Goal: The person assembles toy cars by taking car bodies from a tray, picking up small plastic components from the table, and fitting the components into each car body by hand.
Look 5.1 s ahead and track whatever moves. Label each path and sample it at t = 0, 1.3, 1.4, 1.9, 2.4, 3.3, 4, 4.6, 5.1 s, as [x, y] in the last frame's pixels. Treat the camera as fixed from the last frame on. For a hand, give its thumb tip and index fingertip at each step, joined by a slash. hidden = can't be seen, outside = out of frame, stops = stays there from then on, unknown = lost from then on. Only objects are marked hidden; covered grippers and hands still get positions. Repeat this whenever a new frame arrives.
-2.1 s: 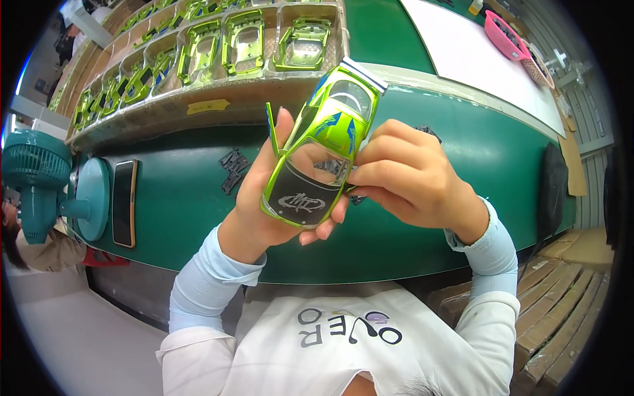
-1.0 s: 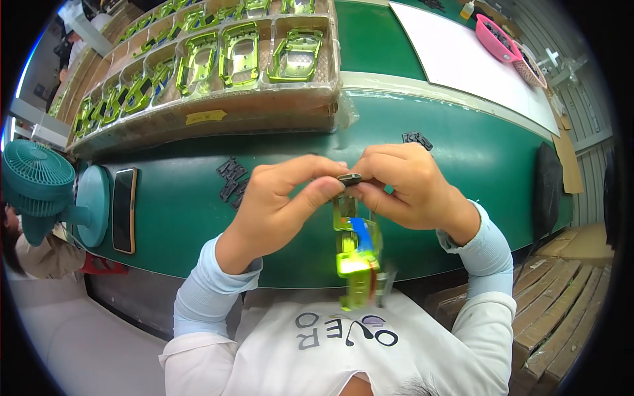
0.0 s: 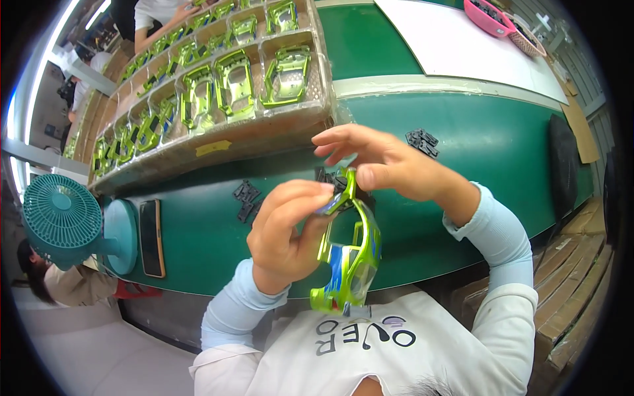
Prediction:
green toy car body: [347, 247] [351, 208] [347, 204] [352, 188] [253, 164] [308, 180] [189, 162] [202, 160] [265, 189]
black plastic door panel: hidden hidden hidden hidden hidden hidden [167, 152] [188, 142] hidden
black plastic door panel: hidden hidden hidden hidden [359, 205] [359, 126] [363, 186] hidden hidden
left hand: [332, 206]/[325, 197] [323, 181]/[314, 186] [325, 176]/[315, 180] [367, 229]/[340, 162] [205, 154]/[271, 131] [255, 174]/[300, 144] [206, 173]/[171, 150] [232, 163]/[200, 139] [311, 218]/[244, 149]
right hand: [346, 175]/[320, 150] [337, 138]/[357, 167] [338, 133]/[356, 163] [347, 120]/[353, 153] [368, 205]/[364, 194] [369, 121]/[367, 125] [373, 179]/[368, 173] [281, 207]/[278, 194] [342, 184]/[322, 174]

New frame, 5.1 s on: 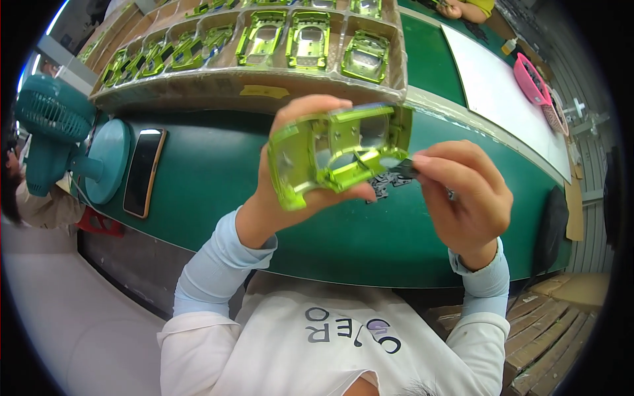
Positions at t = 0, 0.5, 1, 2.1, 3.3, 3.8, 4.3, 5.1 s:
green toy car body: [339, 150] [355, 174] [354, 180] [372, 150] [366, 238] [368, 237] [370, 236] [374, 195]
black plastic door panel: [405, 168] [359, 196] [357, 205] hidden [370, 175] hidden hidden [357, 151]
left hand: [372, 196]/[333, 102] [380, 216]/[368, 133] [377, 219]/[375, 145] [388, 192]/[371, 127] [364, 183]/[365, 168] [349, 190]/[357, 178] [367, 187]/[377, 174] [367, 151]/[372, 134]
right hand: [416, 174]/[412, 158] [390, 212]/[386, 186] [387, 221]/[382, 201] [390, 152]/[373, 131] [380, 184]/[379, 167] [368, 195]/[375, 182] [378, 191]/[390, 183] [392, 140]/[376, 132]

